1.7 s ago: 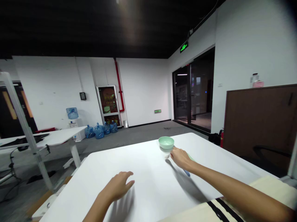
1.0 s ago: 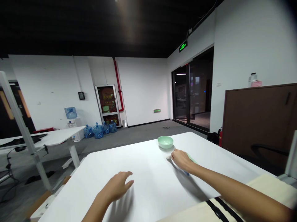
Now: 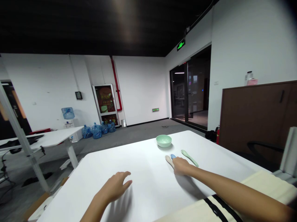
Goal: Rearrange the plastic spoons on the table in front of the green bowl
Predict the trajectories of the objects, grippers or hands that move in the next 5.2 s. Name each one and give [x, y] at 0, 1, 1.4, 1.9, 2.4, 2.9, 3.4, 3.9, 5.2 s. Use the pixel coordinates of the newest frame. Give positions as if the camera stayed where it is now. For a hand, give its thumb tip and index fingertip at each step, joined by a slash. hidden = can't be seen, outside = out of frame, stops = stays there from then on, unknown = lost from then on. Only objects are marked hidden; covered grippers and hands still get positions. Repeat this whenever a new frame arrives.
blue plastic spoon: [177, 162] [171, 158] [158, 165] [158, 168] stops
right hand: [178, 172]/[175, 166] [174, 160]/[175, 159] [162, 168]/[161, 166] [162, 171]/[161, 171] [157, 165]/[161, 166] [168, 152]/[168, 149] [172, 159]/[170, 148] [171, 160]/[170, 150] [172, 163]/[178, 164]

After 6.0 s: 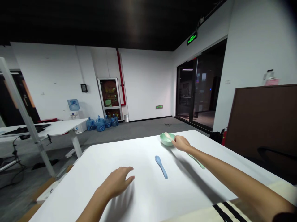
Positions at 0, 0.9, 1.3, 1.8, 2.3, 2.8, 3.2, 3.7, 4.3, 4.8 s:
right hand: [173, 143]/[175, 145] [169, 140]/[172, 140] [170, 139]/[173, 142] [174, 149]/[176, 146] [175, 152]/[175, 147] [175, 153]/[175, 149] [175, 155]/[176, 151] [175, 153]/[176, 150] [173, 138]/[175, 138] [168, 139]/[172, 140]

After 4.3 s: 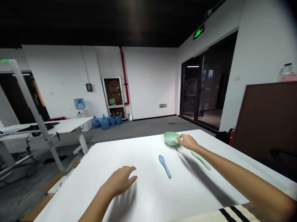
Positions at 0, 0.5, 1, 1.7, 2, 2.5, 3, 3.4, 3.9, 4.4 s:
cream plastic spoon: [175, 141] [172, 140] [173, 140] [181, 139] [191, 143] [195, 146] [201, 150] [203, 154] stops
right hand: [178, 138]/[180, 138] [172, 139]/[177, 140] [174, 141]/[177, 141] [183, 142]/[187, 144] [193, 149]/[197, 151] [199, 152]/[202, 155] [206, 157]/[207, 157] [210, 162]/[209, 161] [214, 166]/[211, 164] [211, 165]/[211, 164]

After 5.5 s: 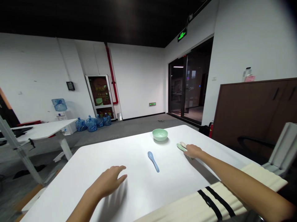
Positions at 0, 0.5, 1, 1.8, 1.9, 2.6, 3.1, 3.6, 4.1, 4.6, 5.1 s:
green plastic spoon: [184, 150] [182, 150] [173, 155] stops
right hand: [185, 153]/[188, 151] [183, 154]/[182, 146] [174, 157]/[177, 156] unknown

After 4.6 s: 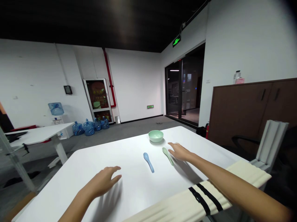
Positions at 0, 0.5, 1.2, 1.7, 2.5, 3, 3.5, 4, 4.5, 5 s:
cream plastic spoon: hidden hidden [182, 148] [182, 147] [158, 136] stops
right hand: [169, 150]/[168, 143] [169, 149]/[168, 143] [182, 149]/[187, 147] [187, 152]/[187, 150] [159, 137]/[161, 137] [158, 137]/[161, 138] [160, 135]/[164, 136] [165, 146]/[167, 141] stops

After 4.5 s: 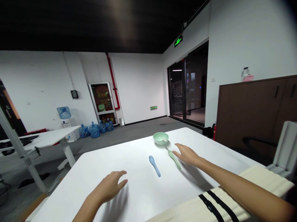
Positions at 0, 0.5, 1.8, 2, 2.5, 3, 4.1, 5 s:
cream plastic spoon: [164, 141] [164, 141] [163, 140] [162, 140] [162, 138] [160, 149] [160, 162] [158, 159]
right hand: [174, 151]/[174, 144] [174, 151]/[174, 145] [164, 139]/[167, 139] [163, 139]/[166, 140] [163, 138]/[165, 139] [163, 153]/[166, 157] [163, 167]/[166, 169] [158, 164]/[160, 163]

